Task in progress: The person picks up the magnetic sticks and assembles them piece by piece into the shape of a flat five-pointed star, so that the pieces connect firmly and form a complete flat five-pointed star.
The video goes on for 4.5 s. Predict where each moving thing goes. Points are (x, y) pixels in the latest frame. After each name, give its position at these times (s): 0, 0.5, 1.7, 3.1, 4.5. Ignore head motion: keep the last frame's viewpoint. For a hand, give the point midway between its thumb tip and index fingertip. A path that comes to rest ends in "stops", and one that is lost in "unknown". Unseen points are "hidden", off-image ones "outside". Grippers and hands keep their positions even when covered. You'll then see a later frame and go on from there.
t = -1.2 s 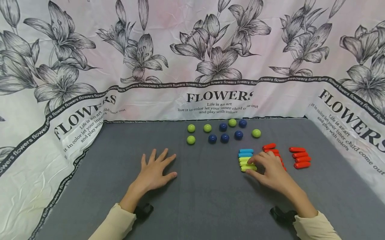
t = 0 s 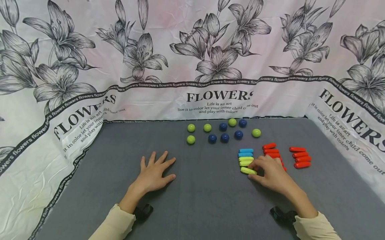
yellow-green magnetic stick: (248, 171) (246, 173) (210, 174) (183, 173) (182, 173)
right hand: (251, 173) (247, 175) (213, 175) (197, 176) (203, 173)

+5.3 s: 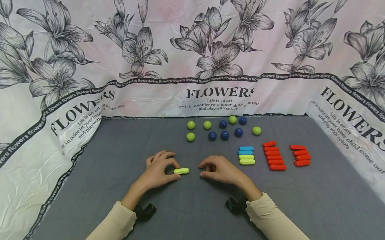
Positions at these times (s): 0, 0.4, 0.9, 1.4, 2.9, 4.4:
green magnetic ball: (191, 137) (191, 137) (191, 137) (191, 137) (188, 160) (195, 173)
left hand: (183, 173) (182, 172) (182, 173) (181, 173) (181, 173) (188, 166)
right hand: (203, 171) (203, 171) (203, 169) (200, 142) (191, 160) (209, 167)

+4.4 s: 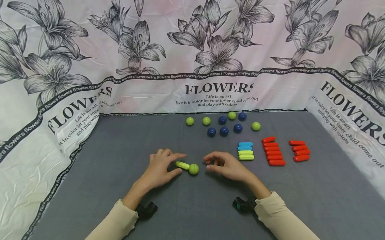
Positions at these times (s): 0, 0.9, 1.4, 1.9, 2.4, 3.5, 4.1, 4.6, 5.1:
green magnetic ball: (194, 169) (185, 179) (183, 178) (177, 174) (176, 175) (180, 174) (182, 174) stops
yellow-green magnetic stick: (247, 157) (247, 157) (247, 157) (247, 157) hidden (242, 162) (231, 165) (203, 174) (197, 174)
left hand: (187, 163) (188, 166) (191, 169) (187, 171) (186, 174) (186, 171) (188, 170) stops
right hand: (208, 163) (208, 163) (208, 163) (210, 162) (231, 152) (243, 163) (232, 167) (205, 176) (198, 175)

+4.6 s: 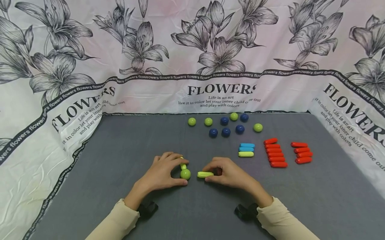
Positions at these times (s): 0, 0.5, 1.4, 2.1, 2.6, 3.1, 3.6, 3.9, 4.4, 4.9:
yellow-green magnetic stick: (183, 165) (184, 165) (187, 160) (187, 159) (187, 159) (186, 157) stops
green magnetic ball: (185, 174) (186, 174) (185, 171) (185, 171) (185, 171) (183, 168) (181, 169) stops
yellow-green magnetic stick: (205, 175) (199, 174) (197, 176) (196, 177) (195, 178) (190, 176) stops
right hand: (207, 176) (200, 176) (199, 178) (199, 180) (199, 180) (212, 164) (234, 151) (235, 147) (241, 141) (229, 138)

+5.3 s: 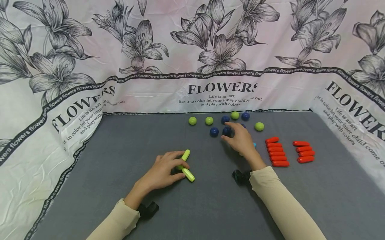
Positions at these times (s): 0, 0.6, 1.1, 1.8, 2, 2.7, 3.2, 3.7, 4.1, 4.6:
dark blue magnetic ball: (227, 132) (223, 137) (212, 150) (199, 180) (199, 180) (195, 183) stops
yellow-green magnetic stick: (246, 154) (246, 154) (246, 154) (246, 154) (246, 154) (246, 154) (247, 154) (243, 154) (229, 155) (213, 172)
right hand: (226, 130) (224, 136) (214, 150) (201, 180) (200, 181) (227, 156) (245, 155) (241, 155) (229, 156) (212, 173)

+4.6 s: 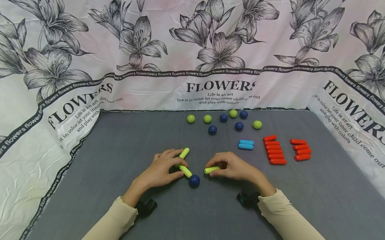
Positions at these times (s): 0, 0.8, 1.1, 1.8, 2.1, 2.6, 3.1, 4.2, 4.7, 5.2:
yellow-green magnetic stick: (212, 170) (206, 176) stops
dark blue magnetic ball: (212, 130) (212, 130) (212, 130) (212, 130) (212, 130) (212, 130) (212, 130) (212, 138) (213, 150) (216, 166)
right hand: (211, 171) (204, 178) (204, 177) (204, 177) (205, 176) (213, 156) (218, 136) (213, 137) (214, 149) (216, 166)

